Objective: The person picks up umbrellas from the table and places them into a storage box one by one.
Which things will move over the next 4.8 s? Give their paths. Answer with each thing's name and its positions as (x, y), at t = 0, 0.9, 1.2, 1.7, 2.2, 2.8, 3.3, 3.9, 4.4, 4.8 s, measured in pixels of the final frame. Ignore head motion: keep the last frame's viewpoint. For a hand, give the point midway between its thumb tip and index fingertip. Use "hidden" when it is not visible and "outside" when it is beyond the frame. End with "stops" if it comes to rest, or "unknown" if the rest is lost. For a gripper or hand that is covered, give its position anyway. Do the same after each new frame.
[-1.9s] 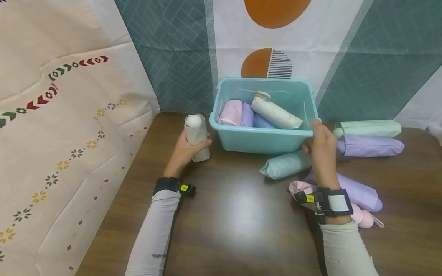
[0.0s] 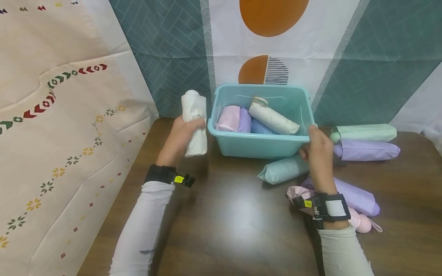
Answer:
off-white folded umbrella: (195, 123) (201, 101) (213, 98) (228, 100) (232, 104) (251, 116) (257, 119) stops
left hand: (198, 120) (206, 93) (216, 91) (232, 96) (232, 100) (229, 103) (222, 96) (204, 105) (210, 117) (213, 123)

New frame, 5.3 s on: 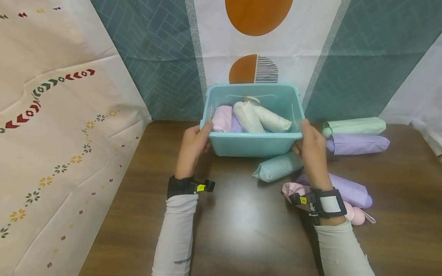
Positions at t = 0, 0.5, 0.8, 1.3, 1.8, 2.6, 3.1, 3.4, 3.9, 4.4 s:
right hand: (303, 132) (309, 130) (309, 131) (317, 131) (331, 128) (349, 146) (349, 157) (342, 168) (316, 193) (310, 199)

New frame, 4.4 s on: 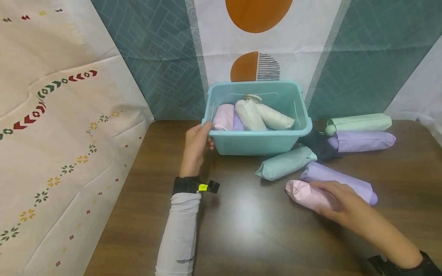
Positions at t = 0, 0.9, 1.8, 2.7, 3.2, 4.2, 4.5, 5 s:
pink folded umbrella: (326, 202) (326, 197) (325, 183) (317, 188) (315, 189) (315, 191) (315, 186) (307, 184)
right hand: (314, 198) (315, 194) (316, 187) (314, 193) (330, 181) (334, 172) (333, 166) (316, 169)

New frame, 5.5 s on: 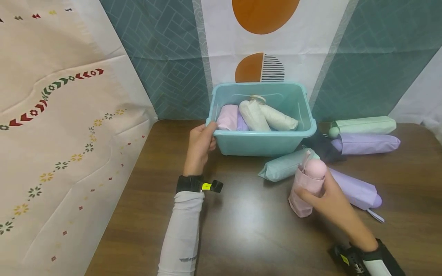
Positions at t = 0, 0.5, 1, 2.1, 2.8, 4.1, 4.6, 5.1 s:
pink folded umbrella: (307, 188) (302, 189) (298, 188) (309, 185) (314, 183) (328, 143) (318, 107) (313, 102)
right hand: (300, 177) (292, 179) (287, 178) (301, 170) (307, 165) (319, 126) (307, 96) (305, 92)

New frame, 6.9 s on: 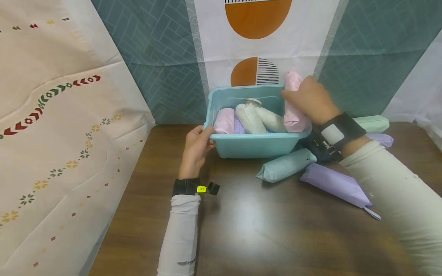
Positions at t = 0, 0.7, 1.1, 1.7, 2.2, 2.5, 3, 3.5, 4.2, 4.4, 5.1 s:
pink folded umbrella: (296, 103) (287, 110) (288, 112) stops
right hand: (290, 88) (288, 94) (288, 98) (289, 99) (303, 102) (316, 109) (323, 141) (334, 163) (334, 173) (331, 173) (329, 179)

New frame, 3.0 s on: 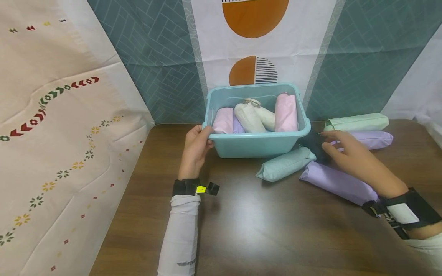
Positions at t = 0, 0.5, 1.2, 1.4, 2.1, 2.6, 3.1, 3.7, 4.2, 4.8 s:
right hand: (322, 140) (332, 162) (333, 172) (329, 172) (328, 178) (328, 178) (329, 178) (329, 178) (331, 180) (351, 178)

